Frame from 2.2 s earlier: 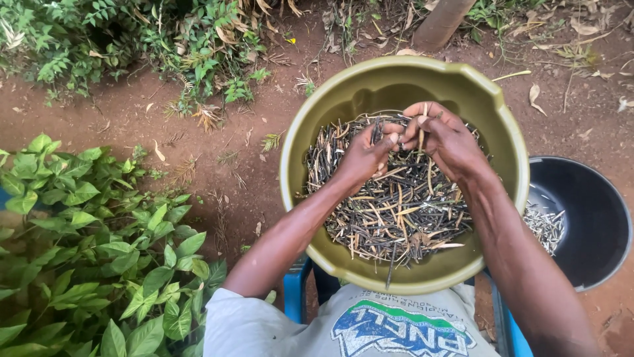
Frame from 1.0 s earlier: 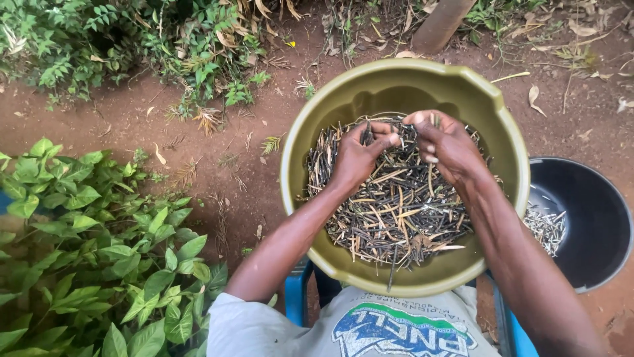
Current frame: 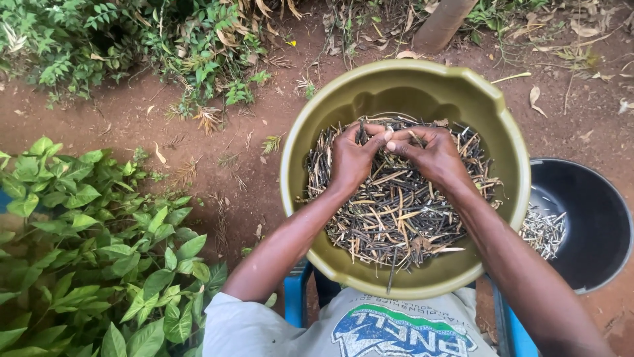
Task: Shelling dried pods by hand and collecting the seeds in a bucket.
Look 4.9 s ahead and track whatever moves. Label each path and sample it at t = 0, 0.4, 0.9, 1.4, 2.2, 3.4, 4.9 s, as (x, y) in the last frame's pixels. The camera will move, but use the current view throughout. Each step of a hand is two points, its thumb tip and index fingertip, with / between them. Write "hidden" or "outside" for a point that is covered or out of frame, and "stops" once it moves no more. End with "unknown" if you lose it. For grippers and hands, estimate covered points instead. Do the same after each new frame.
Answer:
thin dried bean pod: (389, 134) (390, 133) (390, 132) (389, 133) (389, 137) (431, 122) hidden
right hand: (386, 147)/(389, 136) (388, 146)/(391, 137) (394, 145)/(394, 137) (395, 150)/(393, 139) (398, 150)/(390, 133) (420, 122)/(411, 113) (392, 156)/(389, 150)

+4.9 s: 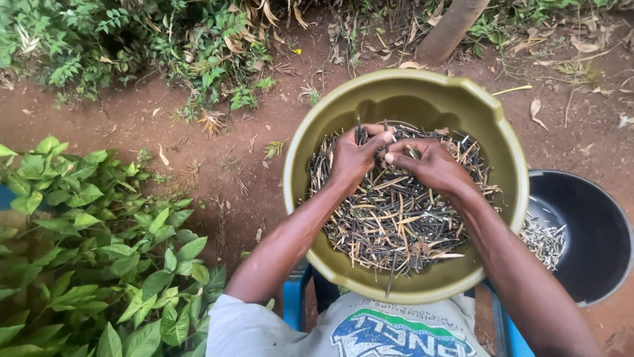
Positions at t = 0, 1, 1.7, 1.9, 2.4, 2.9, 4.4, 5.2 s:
left hand: (387, 136)/(384, 130) (383, 137)/(379, 138) (382, 133)/(373, 136) (382, 133)/(372, 136) (386, 137)/(376, 141) (383, 134)/(372, 138) (374, 128)/(372, 127) (388, 141)/(385, 143)
right hand: (393, 162)/(390, 156) (392, 149)/(390, 139) (391, 159)/(387, 152) (394, 157)/(391, 150) (392, 155)/(386, 154) (391, 156)/(385, 151) (392, 151)/(391, 147) (397, 150)/(398, 140)

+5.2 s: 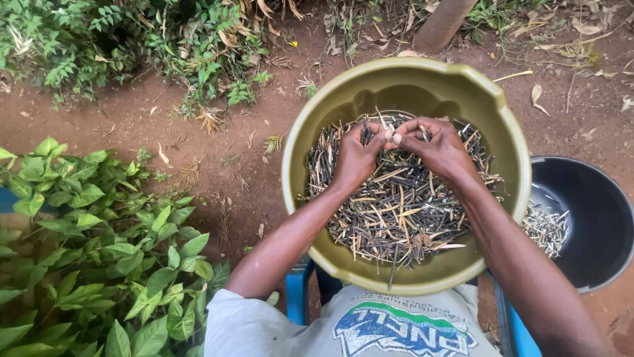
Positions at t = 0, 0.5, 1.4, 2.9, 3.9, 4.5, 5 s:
thin dried bean pod: (384, 125) (387, 125) (385, 126) (563, 93) hidden hidden hidden
thin dried bean pod: hidden hidden hidden hidden (374, 150) (374, 146) (390, 129)
left hand: (387, 131)/(384, 134) (388, 134)/(388, 137) (385, 134)/(386, 138) (385, 133)/(394, 136) (360, 125)/(374, 127) (357, 115)/(373, 130) (359, 117)/(365, 128)
right hand: (396, 140)/(397, 130) (392, 139)/(395, 132) (396, 138)/(392, 132) (553, 106)/(531, 109) (379, 171)/(384, 160) (380, 161)/(382, 162) (401, 142)/(400, 133)

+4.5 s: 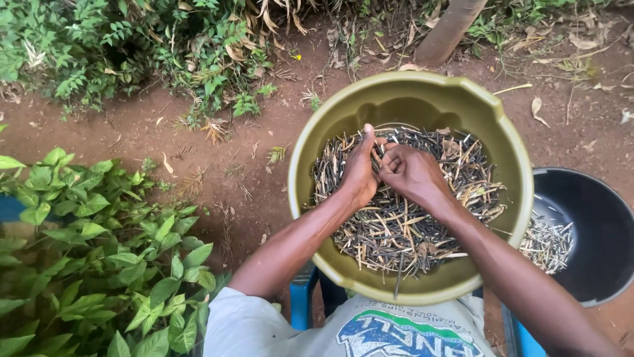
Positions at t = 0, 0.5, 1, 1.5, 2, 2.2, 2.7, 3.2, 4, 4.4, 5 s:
bunch of dark dried pods: (372, 154) (359, 143) (368, 141) (368, 142) (368, 143) (368, 145) (368, 145) (375, 149) (377, 150) (373, 148) (378, 145)
thin dried bean pod: (377, 159) (394, 142) (396, 146) (397, 148) (398, 145) (397, 146) (400, 147) (399, 149) (410, 148) (403, 150) hidden
left hand: (361, 128)/(376, 143) (362, 130)/(368, 140) (392, 138)/(391, 136) (397, 145)/(391, 144) (394, 139)/(392, 141) (394, 145)/(390, 146) (391, 142)/(390, 144) (393, 146)/(394, 144) (395, 151)/(393, 149) (400, 152)/(397, 151) (393, 145)/(398, 142)
right hand: (383, 173)/(385, 174) (404, 155)/(403, 146) (401, 153)/(401, 146) (398, 158)/(398, 152) (403, 154)/(399, 148) (397, 154)/(401, 147) (408, 153)/(410, 147) (402, 154)/(407, 145) (420, 148)/(408, 146) (403, 160)/(398, 156) (413, 138)/(401, 130)

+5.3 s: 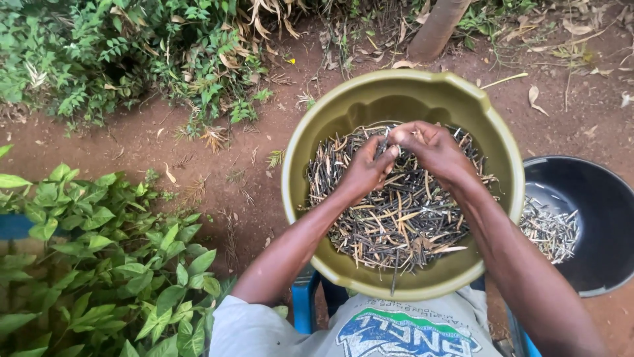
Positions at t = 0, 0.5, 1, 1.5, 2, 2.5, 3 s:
bunch of dark dried pods: (381, 148) (386, 155) (358, 143) stops
thin dried bean pod: (388, 134) (416, 125) (388, 144) stops
left hand: (394, 150)/(396, 141) (403, 155)/(406, 154) (389, 146)/(378, 142) (384, 145)/(378, 143) (383, 146)/(379, 145) (380, 145)/(379, 145) (382, 136)/(377, 138)
right hand: (394, 136)/(391, 129) (419, 118)/(421, 113) (387, 145)/(388, 138) (380, 154)/(382, 147) (385, 149)/(387, 142) (393, 152)/(391, 147) (382, 152)/(381, 147)

